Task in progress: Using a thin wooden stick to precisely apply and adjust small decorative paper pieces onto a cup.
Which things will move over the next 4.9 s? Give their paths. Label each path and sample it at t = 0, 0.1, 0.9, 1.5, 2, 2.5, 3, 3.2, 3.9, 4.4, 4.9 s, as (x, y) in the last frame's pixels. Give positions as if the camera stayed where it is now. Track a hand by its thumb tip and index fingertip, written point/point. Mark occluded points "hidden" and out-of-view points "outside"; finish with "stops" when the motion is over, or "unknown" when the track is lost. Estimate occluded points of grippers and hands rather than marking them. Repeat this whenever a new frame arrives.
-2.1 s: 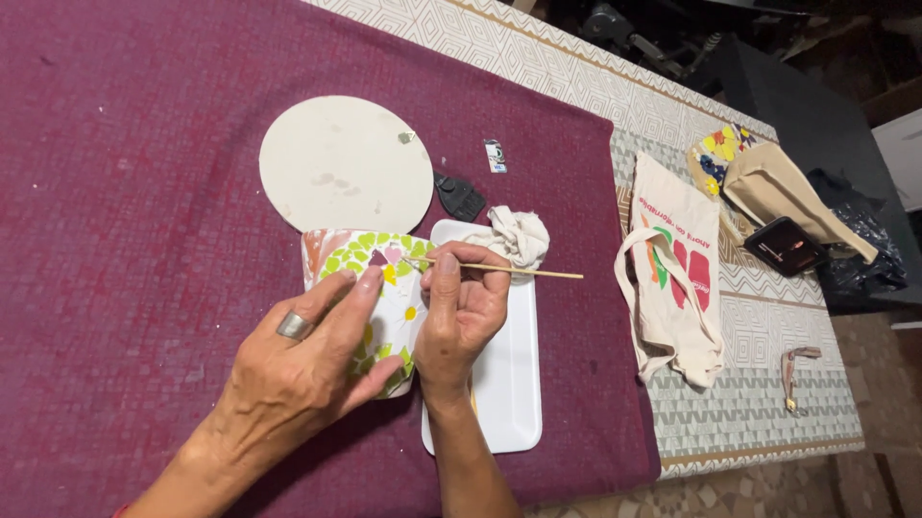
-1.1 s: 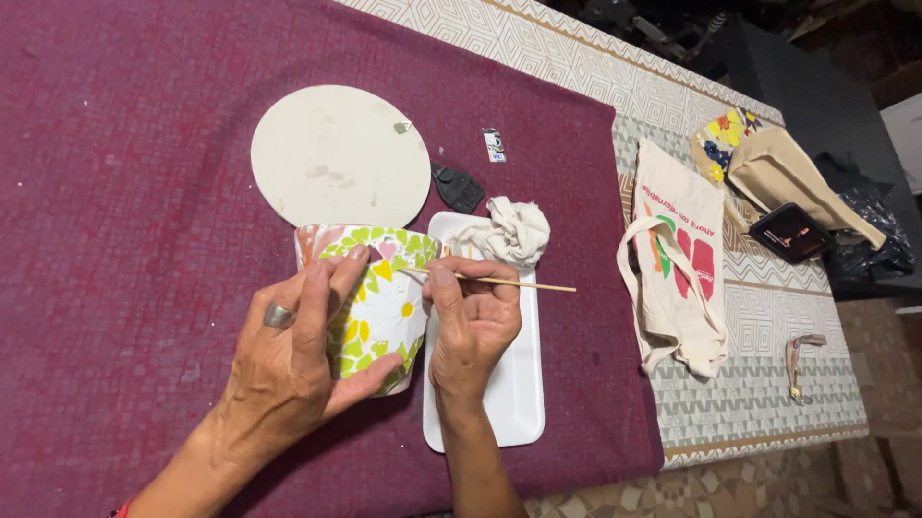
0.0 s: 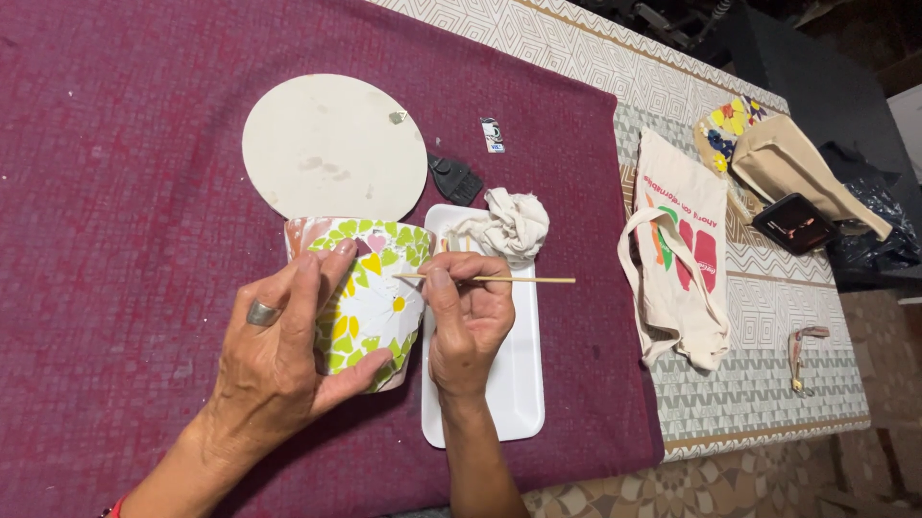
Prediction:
floral mosaic cup: (360, 298) (358, 297) (357, 301) (354, 301) (353, 303) (349, 303) stops
thin wooden stick: (484, 278) (485, 279) (482, 272) (478, 274) (476, 286) (479, 291) (470, 295) (475, 294) (431, 307) stops
left hand: (392, 343)/(315, 263) (386, 342)/(347, 269) (379, 342)/(355, 292) (362, 334)/(377, 289) (370, 337)/(337, 313) (378, 344)/(300, 304) (377, 345)/(286, 295) (371, 353)/(351, 322) (379, 349)/(275, 300) (381, 347)/(282, 301) (381, 351)/(291, 301)
right hand: (438, 274)/(456, 280) (433, 277)/(453, 280) (440, 267)/(457, 267) (428, 265)/(431, 256) (422, 270)/(421, 259) (425, 274)/(428, 267) (418, 285)/(417, 285) (421, 288)/(420, 286) (373, 291)/(381, 292) stops

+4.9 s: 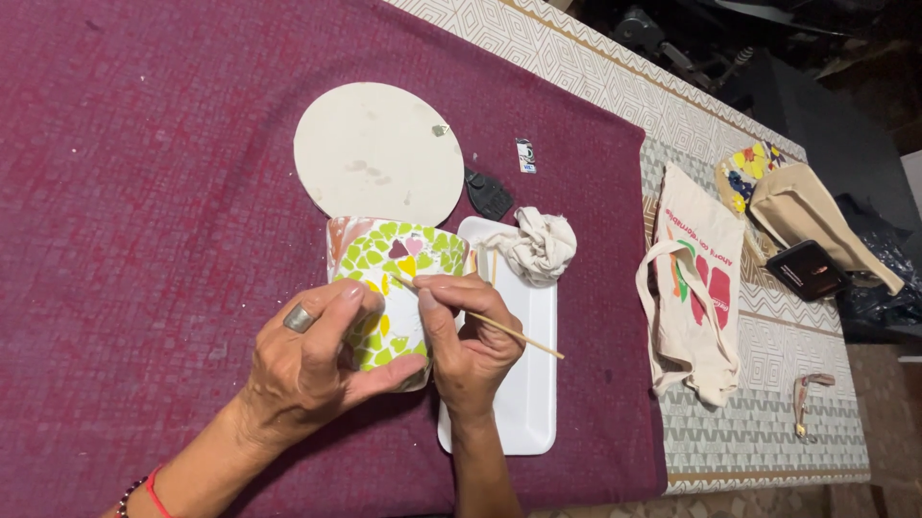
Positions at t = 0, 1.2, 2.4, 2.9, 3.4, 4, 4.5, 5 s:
thin wooden stick: (480, 317) (500, 311) (506, 317) (507, 293) (497, 301) (498, 302) (506, 299) (508, 308)
left hand: (422, 353)/(352, 297) (424, 353)/(364, 302) (429, 351)/(394, 285) (433, 350)/(389, 287) (429, 343)/(395, 283) (432, 347)/(396, 285) (434, 349)/(391, 293) (435, 347)/(393, 295)
right hand: (426, 293)/(431, 295) (452, 293)/(459, 297) (460, 296)/(463, 298) (461, 259)/(465, 263) (451, 263)/(456, 264) (449, 266)/(454, 272) (458, 270)/(459, 280) (461, 278)/(467, 285)

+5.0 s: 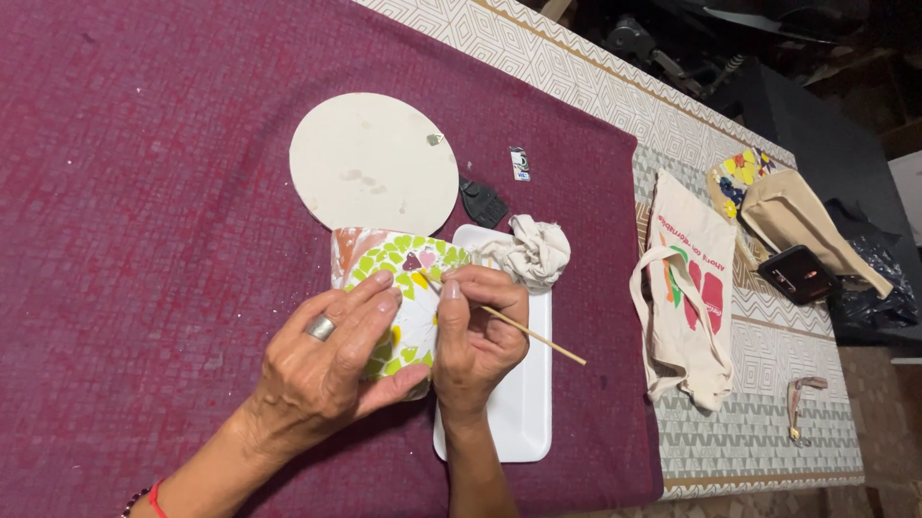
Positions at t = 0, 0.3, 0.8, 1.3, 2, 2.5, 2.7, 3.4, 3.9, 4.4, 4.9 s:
thin wooden stick: (503, 317) (509, 320) (491, 324) (513, 312) (506, 305) (502, 296) (495, 306) (492, 313) (488, 321) (472, 336) (463, 326)
left hand: (431, 356)/(388, 305) (431, 359)/(392, 304) (425, 351)/(370, 303) (404, 343)/(426, 270) (427, 349)/(401, 280) (432, 368)/(407, 342) stops
right hand: (456, 287)/(462, 294) (465, 287)/(473, 294) (442, 294)/(452, 304) (475, 288)/(489, 292) (468, 276)/(477, 278) (455, 272)/(477, 284) (450, 281)/(467, 294) (448, 288)/(464, 307) (441, 293)/(454, 305) (430, 300)/(446, 313) (423, 293)/(437, 304)

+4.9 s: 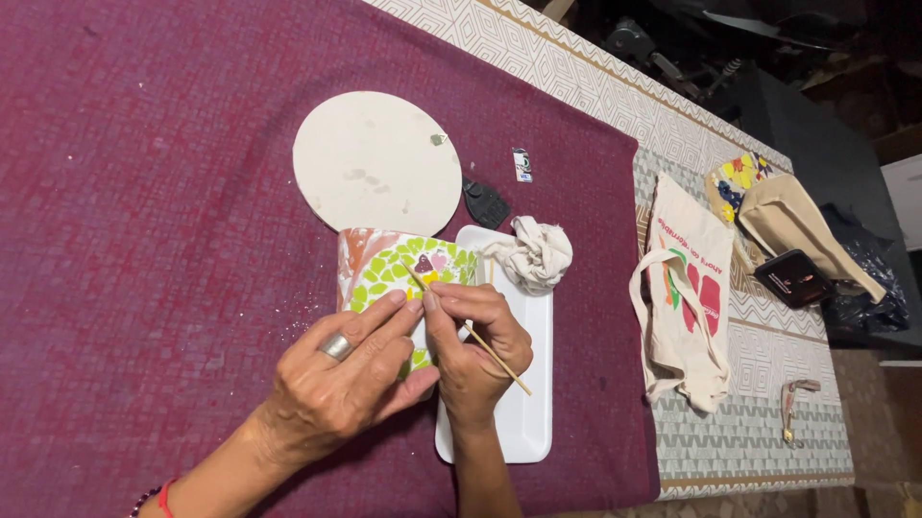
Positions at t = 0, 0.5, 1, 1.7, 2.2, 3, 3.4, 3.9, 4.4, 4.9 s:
thin wooden stick: (468, 329) (475, 339) (474, 346) (477, 342) (475, 338) (477, 353) (481, 345) (473, 344) (490, 353) (478, 349)
left hand: (439, 369)/(409, 346) (435, 368)/(408, 345) (432, 376)/(407, 348) (437, 371)/(405, 350) (439, 371)/(408, 348) (436, 372)/(403, 354) (437, 372)/(405, 355) (438, 373)/(402, 357) (437, 376)/(395, 359) (435, 376)/(386, 358)
right hand: (428, 296)/(442, 307) (431, 302)/(449, 319) (432, 309)/(447, 330) (438, 306)/(454, 323) (437, 304)/(451, 321) (436, 320)/(453, 340) (433, 309)/(448, 328) (433, 320)/(449, 334) (451, 331)/(469, 346) (440, 330)/(457, 345)

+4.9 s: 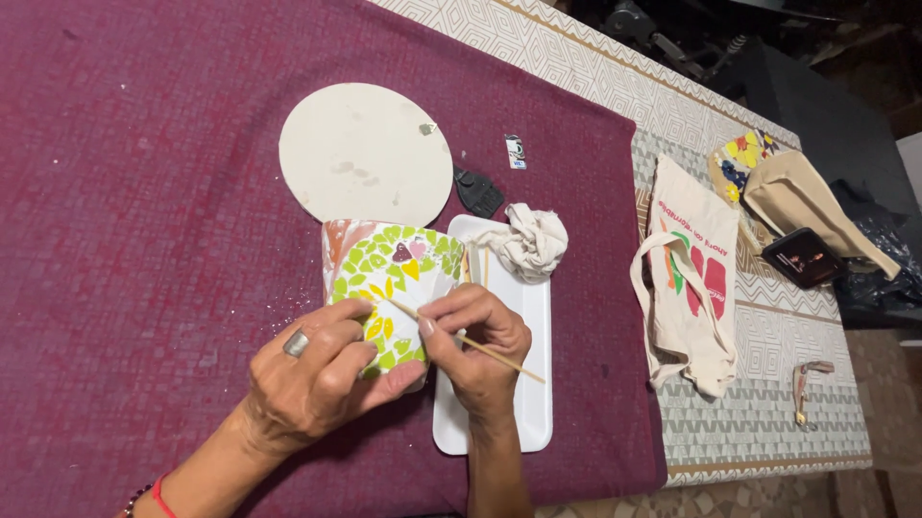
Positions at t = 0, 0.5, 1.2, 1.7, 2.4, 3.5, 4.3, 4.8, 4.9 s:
thin wooden stick: (464, 338) (458, 339) (472, 337) (475, 344) (489, 359) (441, 380) (469, 386) (434, 374) (433, 392)
left hand: (420, 367)/(367, 349) (420, 366)/(362, 345) (419, 365)/(363, 348) (420, 368)/(365, 348) (406, 348)/(382, 314) (384, 339)/(363, 304) stops
right hand: (425, 320)/(442, 335) (415, 320)/(432, 333) (431, 316)/(451, 329) (430, 325)/(451, 340) (453, 335)/(470, 345) (406, 369)/(424, 370) (435, 362)/(452, 372) (403, 357)/(420, 355) (402, 376)/(420, 373)

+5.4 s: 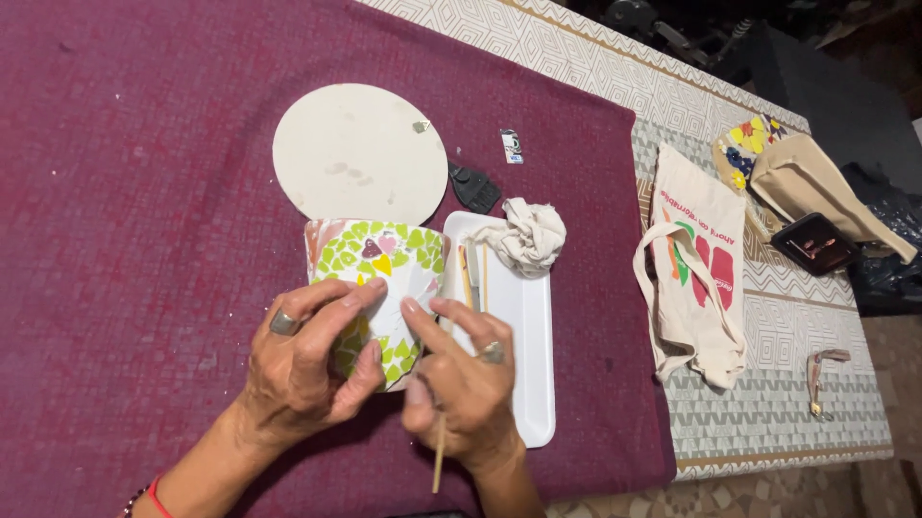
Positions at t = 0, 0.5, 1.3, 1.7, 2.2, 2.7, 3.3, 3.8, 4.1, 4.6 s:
thin wooden stick: (439, 406) (423, 330) (426, 400) (435, 394) (431, 403) (423, 405) (423, 416) (423, 411) (405, 415) (397, 413)
left hand: (374, 337)/(355, 300) (379, 336)/(357, 298) (373, 335)/(357, 299) (375, 337)/(357, 304) (371, 334)/(352, 303) (368, 335)/(352, 302) (367, 334)/(348, 301) (362, 335)/(346, 300) (355, 345)/(340, 301) (333, 352)/(366, 313)
right hand: (417, 377)/(423, 380) (394, 318)/(409, 309) (403, 379)/(410, 374) (401, 370)/(418, 375) (401, 380)/(412, 387) (389, 386)/(405, 394) (395, 396)/(407, 405) (396, 389)/(405, 393) (383, 392)/(390, 387) (377, 385)/(385, 388)

